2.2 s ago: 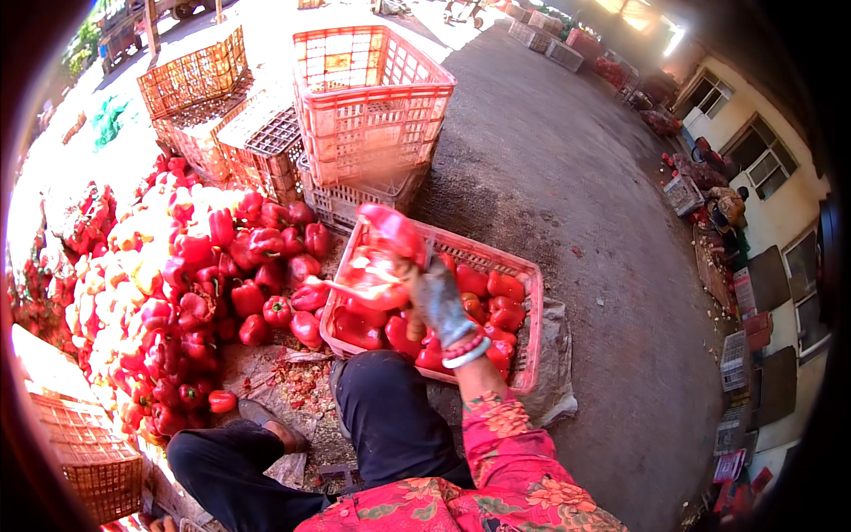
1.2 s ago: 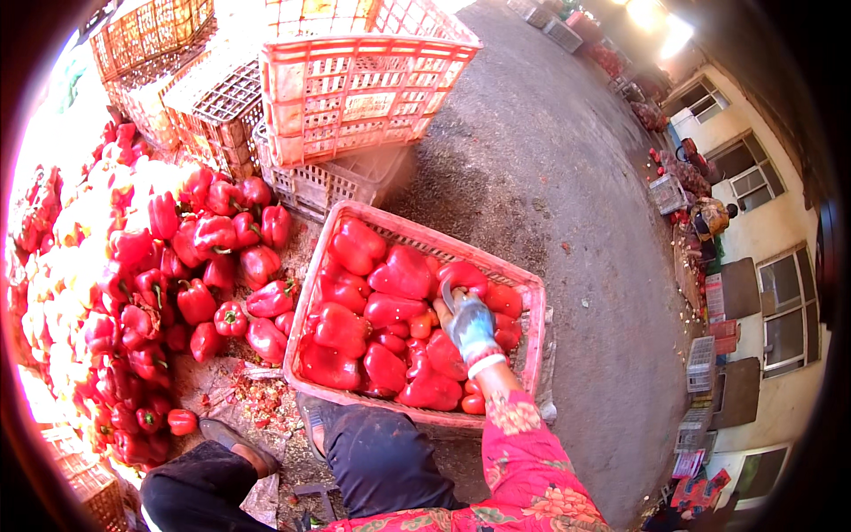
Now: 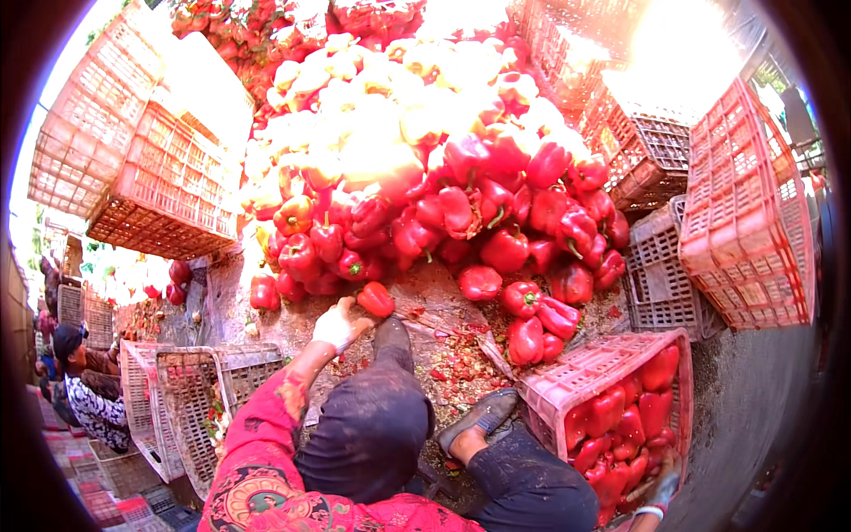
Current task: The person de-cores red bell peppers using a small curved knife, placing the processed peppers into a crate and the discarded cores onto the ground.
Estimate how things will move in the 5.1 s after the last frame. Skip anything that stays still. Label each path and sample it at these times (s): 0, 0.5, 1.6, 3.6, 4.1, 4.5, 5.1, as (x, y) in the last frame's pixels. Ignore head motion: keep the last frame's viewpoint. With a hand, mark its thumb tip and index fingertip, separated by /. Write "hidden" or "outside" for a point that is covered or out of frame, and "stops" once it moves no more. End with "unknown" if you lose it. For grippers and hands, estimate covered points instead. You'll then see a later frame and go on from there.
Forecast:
small curved knife: hidden hidden (538, 343) (524, 351) (518, 359) (509, 369) (525, 367)
small orange-red bell pepper: (376, 299) (380, 305) (513, 330) (477, 380) (443, 396) (480, 417) (464, 395)
left hand: (366, 324)/(343, 301) (389, 293)/(375, 285) (528, 355)/(512, 286) (472, 376)/(511, 332) (481, 354)/(491, 337) (470, 414)/(494, 363) (472, 339)/(461, 334)
right hand: (656, 451)/(671, 446) (692, 457)/(688, 435) (521, 367)/(553, 312) (488, 369)/(491, 334) (482, 371)/(468, 337) (474, 424)/(462, 355) (484, 402)/(464, 361)

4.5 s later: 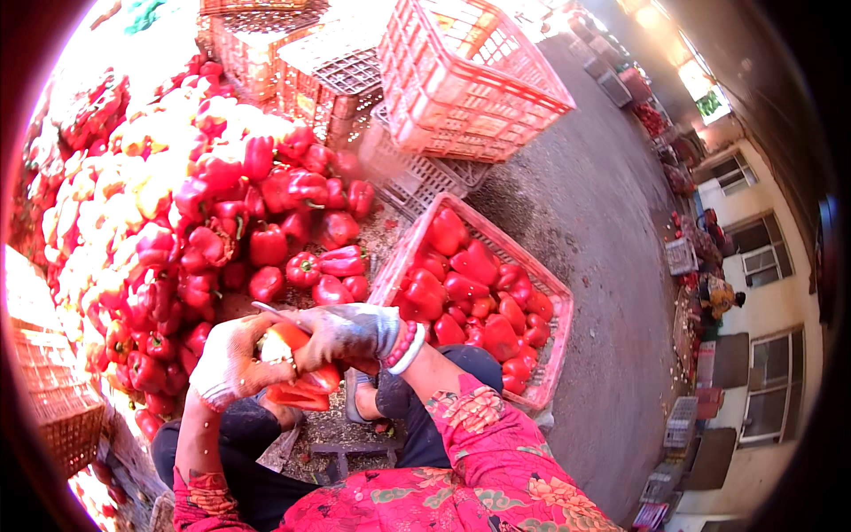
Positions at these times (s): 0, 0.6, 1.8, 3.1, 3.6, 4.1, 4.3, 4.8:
small curved knife: (286, 319) (292, 310) hidden (407, 238) (326, 303) (271, 312) (255, 311) (270, 322)
small orange-red bell pepper: (298, 366) (277, 359) (442, 257) (428, 267) stops
large red bell pepper: (204, 341) (204, 341) (204, 341) (204, 341) (224, 350) (221, 321) (220, 305) (229, 286)
left hand: (293, 370)/(285, 325) (255, 320)/(247, 323) (106, 422)/(124, 436) (196, 366)/(189, 356) (233, 361)/(214, 333) (225, 327)/(201, 299) (229, 327)/(194, 276) (233, 278)/(194, 256)
right hand: (291, 371)/(255, 335) (281, 351)/(251, 336) (461, 255)/(465, 245) (420, 203)/(398, 204) (316, 267)/(298, 275) (258, 323)/(262, 294) (239, 320)/(242, 292) (258, 349)/(268, 310)

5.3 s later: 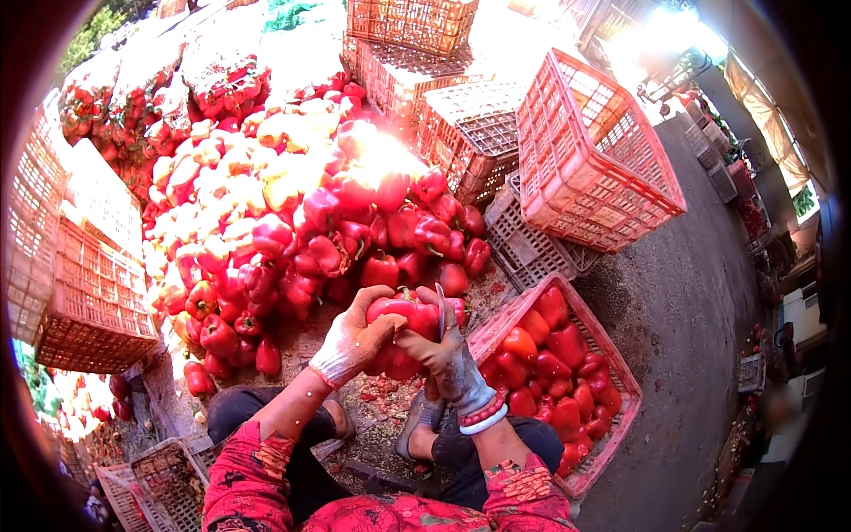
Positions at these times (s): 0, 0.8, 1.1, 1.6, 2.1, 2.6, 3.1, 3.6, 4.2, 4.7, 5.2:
small curved knife: (440, 323) (432, 339) (417, 349) (398, 351) (427, 382) (444, 380) (445, 356) (441, 364) (463, 383) (448, 377) (445, 352)
large red bell pepper: (403, 332) (376, 327) (374, 350) (360, 376) (377, 348) (398, 358) (412, 342) (403, 354) (413, 354) (409, 352) (412, 337)
pale pepper core with stem: hidden (393, 312) (370, 339) (373, 342) (253, 293) hidden hidden hidden (371, 356) hidden hidden
left hand: (396, 318)/(388, 295) (348, 301)/(361, 275) (360, 352)/(378, 303) (377, 362)/(374, 331) (250, 261)/(258, 255) (379, 345)/(374, 318) (402, 330)/(394, 306) (413, 333)/(406, 311) (396, 330)/(412, 301) (405, 332)/(411, 319) (412, 347)/(421, 317)
right hand: (396, 339)/(424, 293) (415, 336)/(407, 314) (392, 354)/(392, 318) (362, 366)/(369, 325) (405, 340)/(399, 307) (419, 355)/(417, 316) (421, 343)/(431, 298) (416, 341)/(413, 308) (460, 326)/(435, 313) (432, 333)/(420, 315) (419, 334)/(427, 297)

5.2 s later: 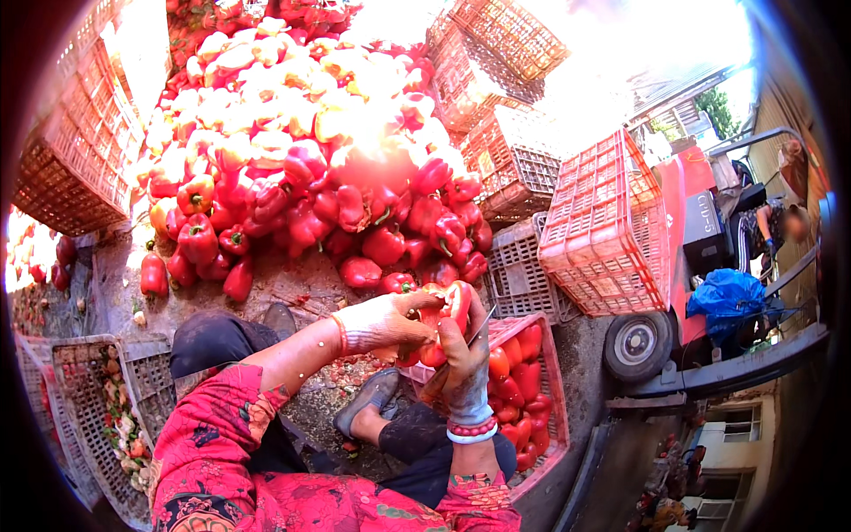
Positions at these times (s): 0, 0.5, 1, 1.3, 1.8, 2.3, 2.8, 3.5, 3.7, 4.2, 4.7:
small curved knife: (465, 348) (478, 348) (474, 389) (476, 397) (475, 381) (467, 355) (504, 337) (552, 316) (563, 346) (550, 342) (525, 355)
large red bell pepper: (439, 323) (449, 328) (455, 334) (458, 345) (454, 324) (423, 319) (457, 301) (478, 276) (508, 299) (496, 281) (476, 277)
left hand: (437, 333)/(444, 307) (438, 361)/(445, 345) (110, 328)/(115, 322) (197, 343)/(182, 310) (431, 334)/(420, 309) (405, 327)/(409, 314) (402, 288)/(402, 291) (431, 277)/(453, 298) (439, 294)/(447, 292) (467, 323)/(460, 319) (474, 308)/(472, 301)
right hand: (451, 324)/(464, 292) (453, 334)/(482, 295) (517, 336)/(492, 314) (527, 341)/(500, 310) (471, 340)/(482, 298) (441, 329)/(454, 301) (455, 317)/(509, 286) (495, 297)/(553, 256) (519, 312)/(572, 289) (493, 308)/(561, 270) (475, 317)/(537, 266)

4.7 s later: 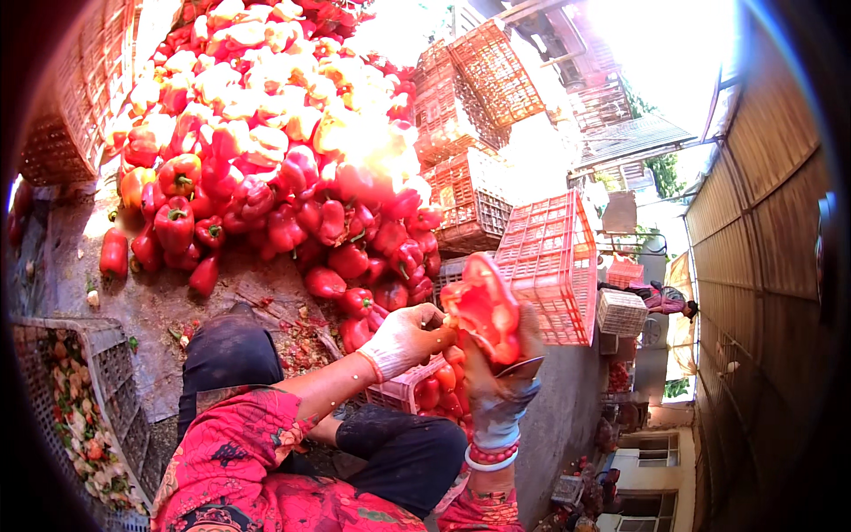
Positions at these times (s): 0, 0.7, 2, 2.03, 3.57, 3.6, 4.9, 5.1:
small curved knife: (513, 370) (539, 427) hidden hidden (484, 397) (484, 390) (479, 386) (475, 386)
large red bell pepper: (479, 313) (531, 390) (459, 441) (461, 442) (446, 422) stops
left hand: (460, 333)/(454, 326) (187, 276)/(189, 290) (434, 401)/(444, 404) (430, 400)/(442, 401) (302, 365)/(294, 364) (307, 366)/(297, 363) (320, 273)/(306, 260) (90, 278)/(80, 268)
right hand: (473, 341)/(530, 311) (531, 394)/(545, 369) (419, 451)/(431, 435) (420, 452)/(432, 437) (514, 370)/(505, 357) (511, 365)/(503, 352) (506, 371)/(498, 355) (502, 373)/(498, 358)

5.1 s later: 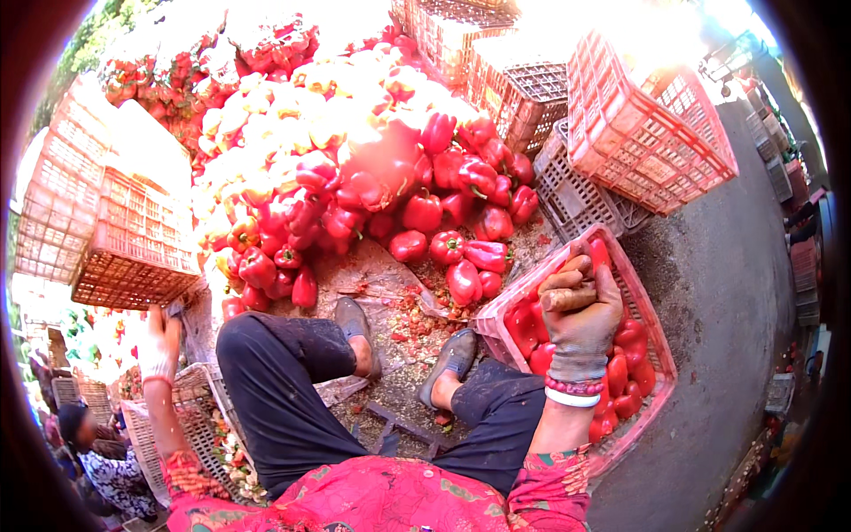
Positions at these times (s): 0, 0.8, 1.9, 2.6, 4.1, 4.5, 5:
small curved knife: (569, 297) (586, 299) (472, 267) (447, 287) (485, 255) (443, 281) (456, 275)
red bell pepper with green stem: (448, 247) (461, 237) (426, 263) (422, 251) (419, 286) (407, 314) (402, 314)
left hand: (173, 322)/(168, 320) (468, 254)/(462, 226) (433, 276)/(415, 221) (431, 242)/(407, 208) (393, 232)/(418, 237) (417, 309)/(433, 267) (419, 283)/(431, 256)
right hand: (605, 265)/(587, 244) (613, 265)/(580, 243) (441, 288)/(460, 251) (428, 298)/(438, 273) (455, 255)/(433, 245) (410, 295)/(412, 292) (419, 288)/(411, 288)

